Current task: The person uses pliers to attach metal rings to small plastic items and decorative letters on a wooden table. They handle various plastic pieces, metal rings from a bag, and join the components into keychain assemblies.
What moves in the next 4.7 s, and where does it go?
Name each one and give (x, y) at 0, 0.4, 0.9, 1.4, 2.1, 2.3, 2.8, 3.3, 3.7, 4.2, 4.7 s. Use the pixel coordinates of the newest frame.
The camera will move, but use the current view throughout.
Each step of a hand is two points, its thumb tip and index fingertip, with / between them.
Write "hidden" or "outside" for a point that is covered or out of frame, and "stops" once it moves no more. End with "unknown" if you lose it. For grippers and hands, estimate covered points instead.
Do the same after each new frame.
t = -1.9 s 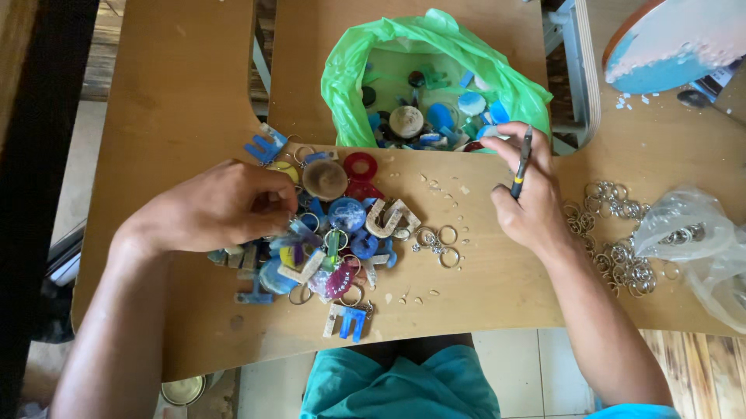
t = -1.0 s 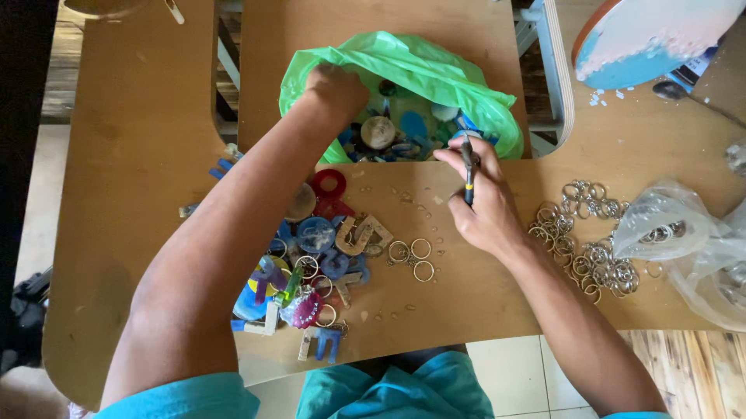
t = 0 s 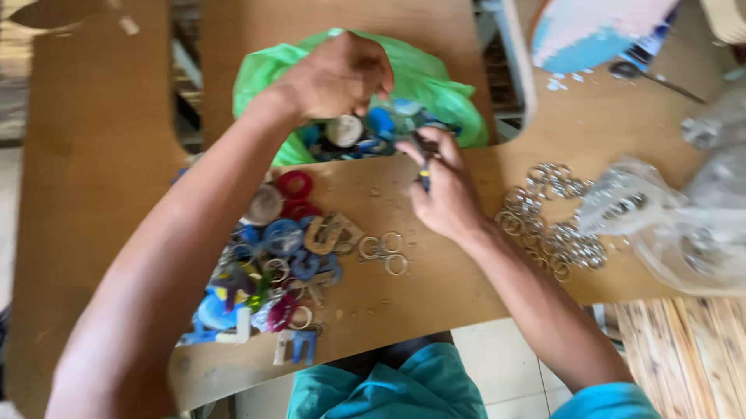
black and yellow needle-nose pliers: (423, 157) (404, 157) (382, 156) (386, 156) (384, 149) (393, 138) (428, 161) (430, 163) (427, 164) (436, 163) (437, 163)
metal key ring with chain: hidden hidden hidden hidden (612, 185) (596, 198) (400, 200) (377, 204) (393, 202) (389, 204) (387, 214)
left hand: (367, 83)/(387, 95) (525, 157)/(546, 155) (554, 161)/(560, 167) (572, 175)/(569, 188) (593, 172)/(615, 182) (581, 185)/(605, 191) (404, 207)/(415, 207) (373, 198)/(387, 197) (399, 212)/(401, 186) (400, 215)/(385, 182) (385, 201)/(378, 202)
right hand: (419, 179)/(400, 144) (390, 185)/(397, 174) (395, 182)/(394, 164) (399, 180)/(388, 154) (390, 160)/(387, 136) (415, 173)/(412, 148) (422, 199)/(404, 209) (407, 209)/(400, 208) (403, 192)/(404, 195) (398, 200)/(409, 208) (401, 199)/(401, 199)

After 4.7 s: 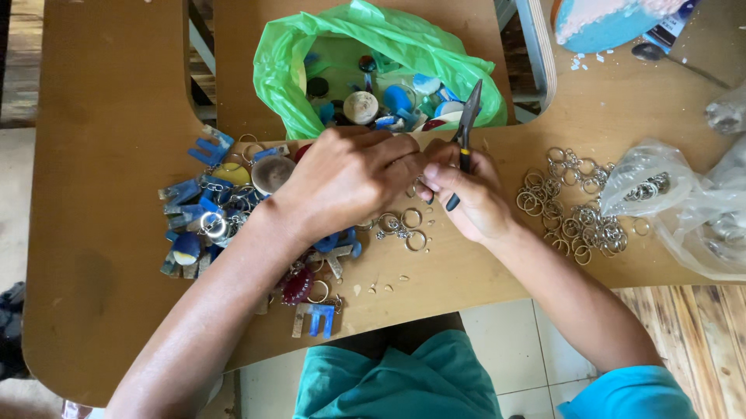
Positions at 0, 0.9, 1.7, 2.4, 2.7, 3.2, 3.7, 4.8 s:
black and yellow needle-nose pliers: (465, 135) (429, 173) (430, 186) (437, 190) (436, 190) (430, 199) (431, 200) (439, 174)
pale pink letter O charm: hidden hidden hidden hidden (374, 175) (387, 191) (386, 193) (389, 168)
metal key ring with chain: (414, 186) (384, 160) (392, 179) (399, 195) (398, 195) (404, 200) (405, 203) (410, 164)
left hand: (415, 170)/(406, 172) (389, 165)/(390, 157) (394, 177)/(392, 183) (376, 162)/(393, 122) (391, 172)/(402, 99) (350, 198)/(433, 125) (356, 193)/(436, 134) (402, 167)/(403, 170)
right hand: (426, 173)/(426, 173) (434, 184)/(414, 177) (439, 180)/(448, 199) (434, 184)/(433, 202) (435, 188)/(432, 203) (428, 199)/(425, 212) (430, 202)/(426, 215) (444, 179)/(443, 187)

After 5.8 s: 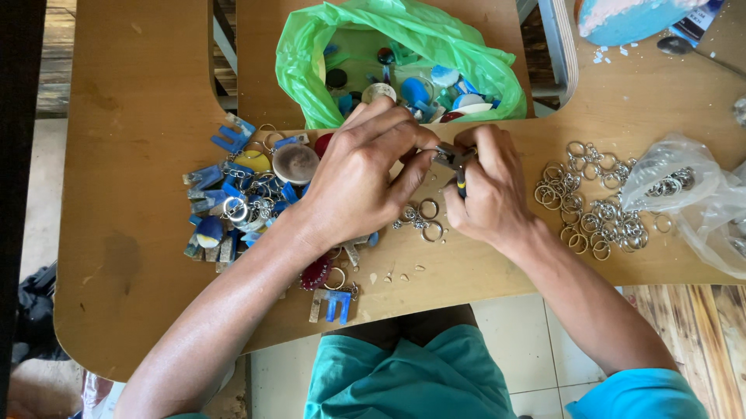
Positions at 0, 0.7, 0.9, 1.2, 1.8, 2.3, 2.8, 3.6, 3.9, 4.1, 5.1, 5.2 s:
black and yellow needle-nose pliers: (456, 163) (467, 160) (457, 171) (456, 172) (457, 171) (468, 156) (459, 153) (473, 125) (475, 120) (477, 118) stops
pale pink letter O charm: hidden (435, 184) (431, 193) (427, 199) (428, 201) (280, 225) (289, 212) hidden hidden hidden hidden hidden
metal key ring with chain: (437, 151) (435, 164) (435, 174) (437, 177) (437, 175) (267, 181) hidden hidden hidden hidden hidden hidden
left hand: (433, 150)/(432, 145) (426, 162)/(424, 166) (418, 173)/(424, 177) (423, 173)/(423, 182) (423, 176)/(424, 184) (286, 203)/(273, 211) (277, 208)/(249, 219) (381, 63)/(382, 56) (393, 69)/(392, 64) (393, 79)/(392, 74) (401, 70)/(395, 71) (411, 77)/(404, 80)
right hand: (455, 178)/(465, 170) (462, 167)/(435, 130) (446, 163)/(437, 156) (444, 163)/(442, 140) (446, 163)/(448, 146) (452, 161)/(425, 128) (448, 160)/(422, 125) (459, 143)/(443, 107) (461, 140)/(446, 103) (461, 138)/(447, 102) stops

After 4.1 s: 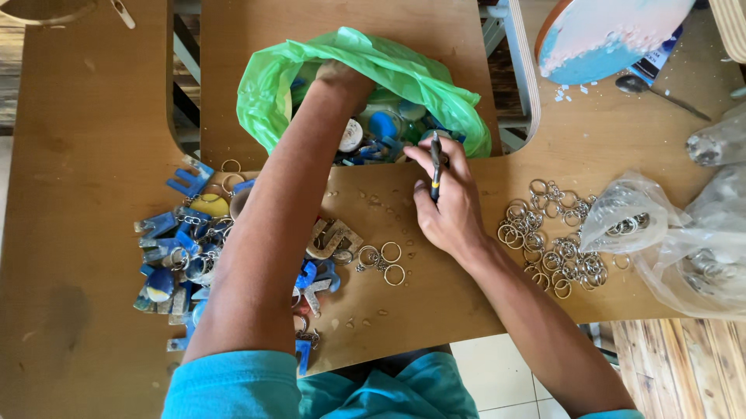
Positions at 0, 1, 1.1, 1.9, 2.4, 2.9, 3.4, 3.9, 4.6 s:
black and yellow needle-nose pliers: (436, 163) (435, 162) (436, 158) (406, 149) (409, 153) (416, 148) (449, 145) (432, 174) (455, 165)
blue and purple letter V charm: hidden hidden hidden hidden hidden hidden (415, 185) (368, 172) (332, 170)
metal key ring with chain: hidden hidden hidden hidden hidden hidden (454, 217) (409, 195) (366, 194)
left hand: (360, 111)/(360, 106) (367, 104)/(362, 104) (376, 114)/(370, 115) (614, 215)/(591, 182) (559, 188)/(567, 191) (586, 219)/(588, 203) (454, 211)/(465, 205) (397, 189)/(410, 183) (349, 183)/(354, 191)
right hand: (422, 181)/(406, 148) (420, 179)/(407, 148) (420, 177)/(409, 147) (406, 179)/(407, 165) (405, 178)/(405, 164) (409, 171)/(397, 146) (429, 194)/(408, 191) (409, 226)/(393, 227) (409, 200)/(403, 190)

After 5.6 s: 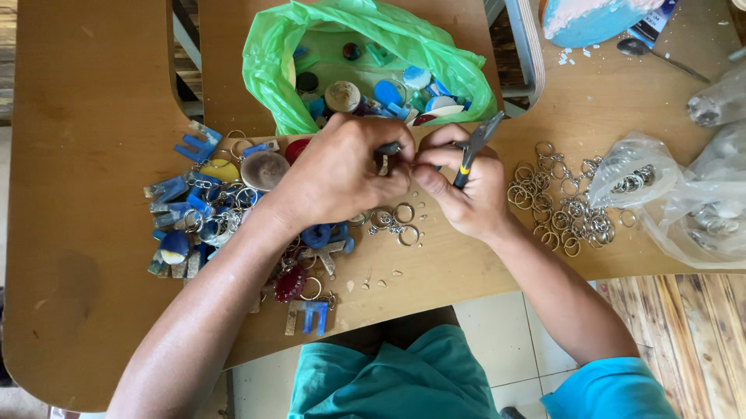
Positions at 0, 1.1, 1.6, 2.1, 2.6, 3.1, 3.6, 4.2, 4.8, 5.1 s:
black and yellow needle-nose pliers: (472, 148) (423, 169) (417, 180) (417, 178) (427, 182) (422, 195) (418, 196) (418, 197) (431, 169) (431, 167)
blue and purple letter V charm: (389, 149) (363, 126) (355, 144) (356, 147) (357, 147) (380, 175) (378, 176) (375, 178) (376, 158) (390, 177)
metal key ring with chain: (408, 166) (388, 141) (382, 161) (380, 166) (385, 183) (390, 201) (386, 201) (381, 203) (399, 153) (398, 152)
left hand: (399, 173)/(404, 171) (382, 148)/(390, 146) (369, 155)/(374, 162) (366, 162)/(368, 167) (351, 177)/(368, 139) (367, 184)/(388, 178) (361, 186)/(385, 181) (359, 183)/(384, 182) (392, 189)/(401, 148) (388, 150)/(392, 148)
right hand: (418, 171)/(413, 166) (421, 186)/(410, 192) (418, 188)/(397, 187) (425, 184)/(441, 197) (428, 180)/(450, 199) (419, 195)/(440, 207) (414, 196)/(433, 207) (409, 198)/(388, 200) (432, 173)/(405, 161) (436, 170)/(454, 184)

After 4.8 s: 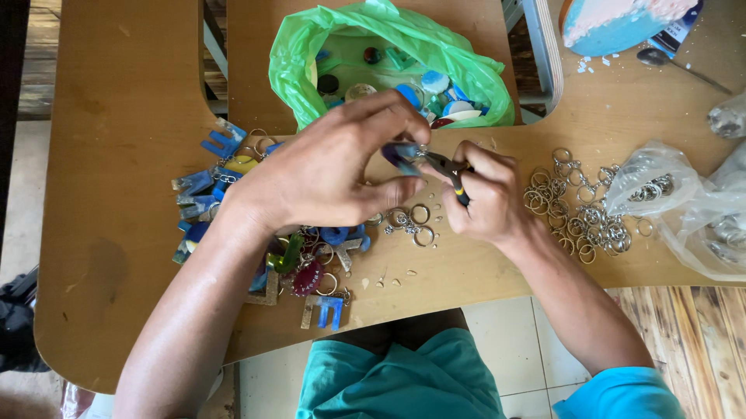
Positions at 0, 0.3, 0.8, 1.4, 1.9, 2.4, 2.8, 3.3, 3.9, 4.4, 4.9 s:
black and yellow needle-nose pliers: (449, 170) (449, 168) (453, 164) (455, 168) (465, 171) (462, 172) (460, 173) (475, 162) (486, 138) (505, 117) (494, 117)
blue and purple letter V charm: (400, 156) (411, 175) (436, 176) (449, 177) (443, 208) (440, 219) (436, 220) (429, 196) (295, 210) (292, 211) hidden
metal key ring with chain: (420, 152) (418, 152) (433, 155) (440, 157) (451, 178) (450, 186) (447, 183) (410, 185) (271, 193) hidden hidden
left hand: (414, 186)/(424, 147) (412, 148)/(415, 146) (423, 153)/(427, 156) (437, 153)/(436, 156) (444, 174)/(446, 179) (443, 186)/(439, 193) (429, 186)/(428, 195) (400, 194)/(402, 200) (260, 205)/(252, 219) (340, 117)/(326, 119) (366, 79)/(369, 65)
right hand: (450, 174)/(423, 162) (454, 171)/(471, 186) (439, 165)/(436, 149) (457, 177)/(468, 185) (436, 174)/(445, 121) (447, 174)/(435, 120) (452, 176)/(439, 147) (462, 168)/(432, 128) (459, 154)/(443, 110) (470, 139)/(463, 92) (468, 137)/(459, 100)

